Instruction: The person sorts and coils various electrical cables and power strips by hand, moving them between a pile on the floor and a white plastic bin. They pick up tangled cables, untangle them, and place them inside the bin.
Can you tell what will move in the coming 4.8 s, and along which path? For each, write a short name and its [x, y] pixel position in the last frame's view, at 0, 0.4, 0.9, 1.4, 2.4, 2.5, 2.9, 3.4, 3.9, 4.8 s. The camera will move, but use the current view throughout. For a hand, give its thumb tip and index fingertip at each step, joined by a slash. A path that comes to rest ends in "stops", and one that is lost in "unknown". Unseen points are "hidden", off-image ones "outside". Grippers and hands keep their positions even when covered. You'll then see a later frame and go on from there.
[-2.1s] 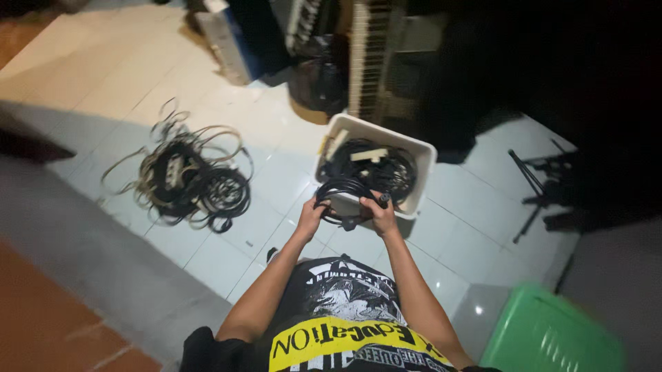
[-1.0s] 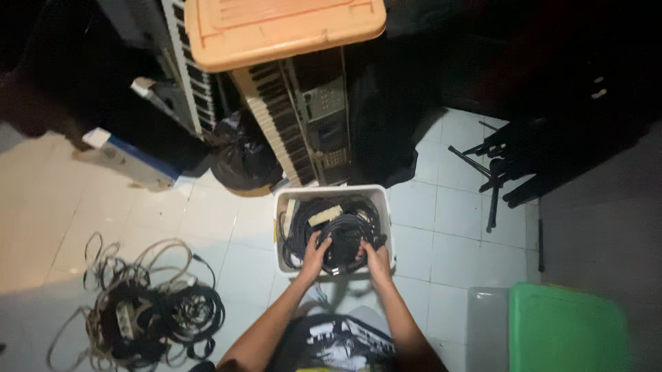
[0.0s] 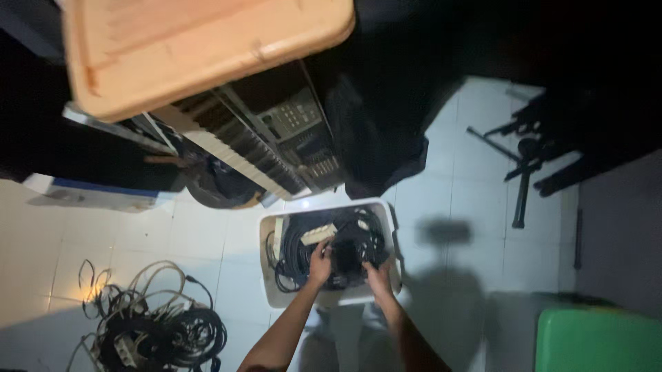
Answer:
left hand: [330, 245]/[331, 236] [340, 246]/[340, 238] [351, 278]/[348, 251] [350, 273]/[347, 252] [329, 300]/[324, 279] [323, 303]/[318, 281] [307, 329]/[305, 310] [291, 349]/[289, 332] outside/[289, 362] outside
right hand: [362, 262]/[376, 254] [368, 261]/[379, 259] [350, 279]/[361, 266] [344, 278]/[354, 266] [345, 285]/[358, 254] [343, 286]/[354, 255] [330, 308]/[340, 278] [316, 337]/[323, 313] [317, 371]/[321, 345] outside

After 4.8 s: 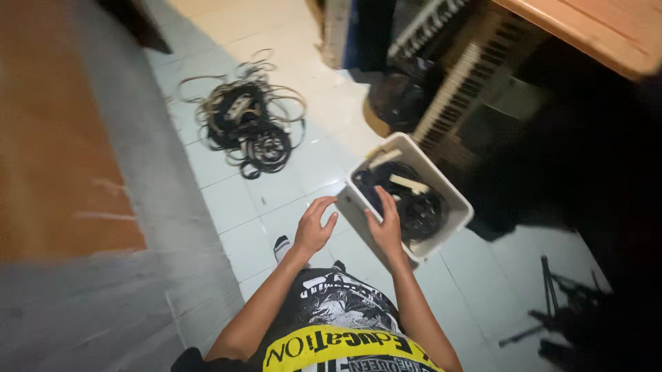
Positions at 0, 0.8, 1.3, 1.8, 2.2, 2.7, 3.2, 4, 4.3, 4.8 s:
black extension cord with white power strip: [238, 111] [238, 111] [238, 111] [238, 111] [238, 111] [238, 111] [238, 111] [238, 111] [238, 111] [244, 156]
left hand: [335, 215]/[335, 199] [185, 162]/[174, 142] [171, 124]/[157, 105] [162, 81]/[143, 63] [153, 72]/[136, 54] [146, 61]/[132, 47] [188, 97]/[177, 88] [253, 171]/[245, 168] [261, 183]/[254, 182] [267, 193]/[260, 194]
right hand: [367, 211]/[377, 188] [213, 149]/[215, 120] [191, 105]/[189, 77] [175, 66]/[167, 37] [166, 58]/[157, 29] [160, 54]/[152, 27] [199, 87]/[195, 70] [256, 164]/[249, 154] [264, 179]/[257, 169] [263, 179]/[260, 174]

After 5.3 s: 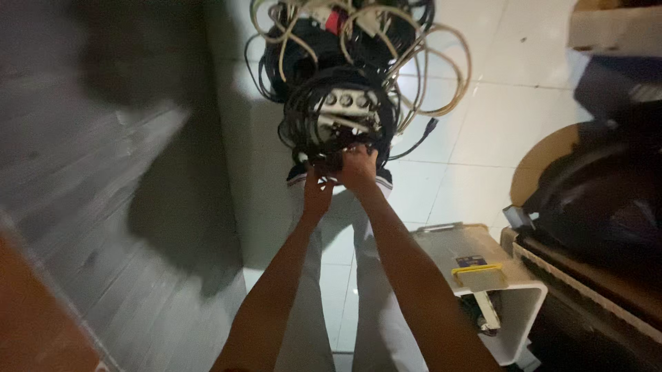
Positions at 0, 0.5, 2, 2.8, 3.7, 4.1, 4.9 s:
black extension cord with white power strip: [341, 116] [394, 283] hidden hidden hidden hidden hidden
left hand: [332, 178]/[327, 166] [331, 183]/[332, 177] [261, 230]/[323, 253] [223, 200]/[305, 207] [88, 130]/[204, 98] [128, 176]/[204, 137] [201, 306]/[275, 213]
right hand: [332, 174]/[344, 157] [346, 206]/[388, 171] unknown

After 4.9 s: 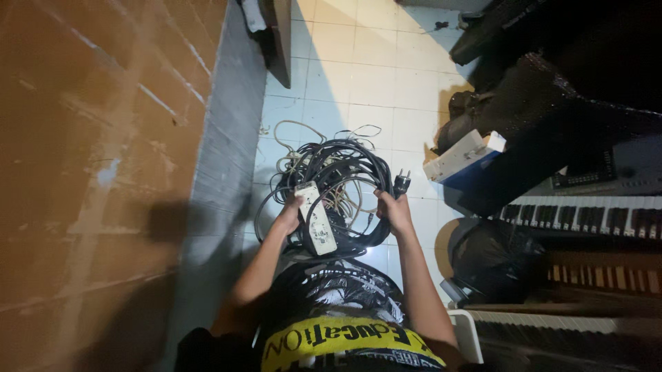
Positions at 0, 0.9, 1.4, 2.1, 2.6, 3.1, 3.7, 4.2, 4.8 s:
black extension cord with white power strip: [336, 202] [364, 229] [392, 292] outside outside outside outside [451, 369] [456, 357]
left hand: [304, 196]/[313, 190] [345, 208]/[344, 211] [393, 267]/[391, 269] outside/[414, 369] outside/[426, 368] [467, 369]/[451, 345] [486, 371]/[467, 334] [467, 362]/[454, 327] [434, 350]/[451, 337]
right hand: [377, 192]/[382, 200] [399, 246]/[395, 248] [416, 333]/[410, 337] outside outside outside outside outside outside

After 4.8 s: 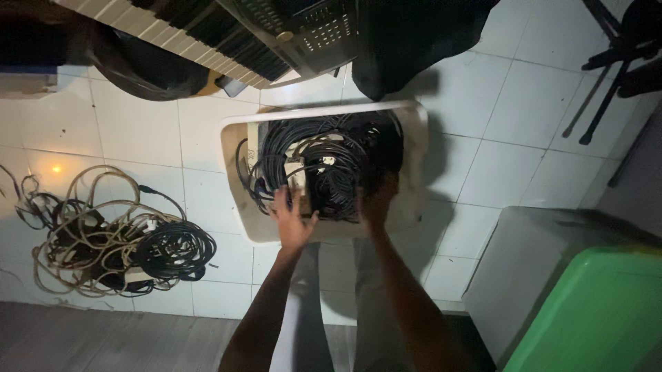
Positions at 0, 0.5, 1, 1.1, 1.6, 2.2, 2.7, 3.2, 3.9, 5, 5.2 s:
black extension cord with white power strip: [329, 176] [326, 187] [325, 190] [326, 189] [327, 184] [302, 153] stops
left hand: [319, 212]/[296, 185] [321, 208]/[296, 171] [303, 206]/[300, 177] [303, 203]/[301, 177] [320, 207]/[300, 175] [297, 261]/[284, 219] [266, 326]/[242, 276] outside outside outside outside
right hand: [356, 184]/[380, 165] [339, 187]/[362, 164] [340, 184]/[366, 160] [341, 185]/[370, 164] [339, 202]/[367, 179] [319, 248]/[348, 213] [293, 295]/[327, 248] outside outside outside outside

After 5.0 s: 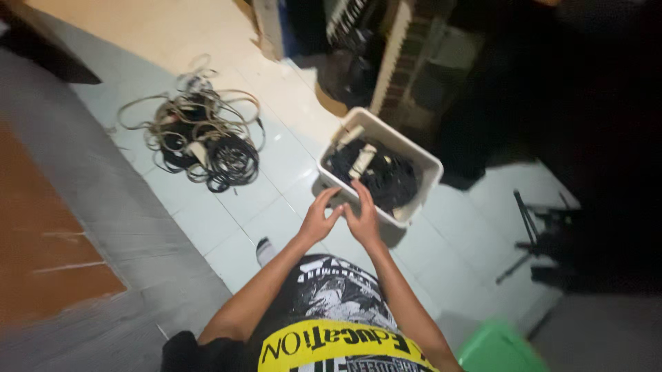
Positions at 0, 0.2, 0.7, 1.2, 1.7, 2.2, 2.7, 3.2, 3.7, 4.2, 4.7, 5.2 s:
left hand: [342, 208]/[338, 187] [310, 210]/[306, 189] [207, 190]/[196, 169] [132, 158]/[112, 138] [108, 113]/[83, 96] [104, 104]/[81, 89] [92, 98]/[73, 84] [76, 89]/[59, 72] [106, 93]/[90, 80] [175, 116]/[164, 108] [227, 174]/[217, 169] [247, 190]/[240, 188]
right hand: [346, 205]/[354, 183] [316, 203]/[321, 181] [237, 180]/[238, 153] [168, 143]/[163, 114] [126, 95]/[110, 65] [120, 79]/[103, 51] [104, 75]/[91, 51] [99, 79]/[88, 54] [114, 81]/[104, 61] [183, 107]/[174, 95] [231, 157]/[224, 151] [246, 186]/[236, 180]

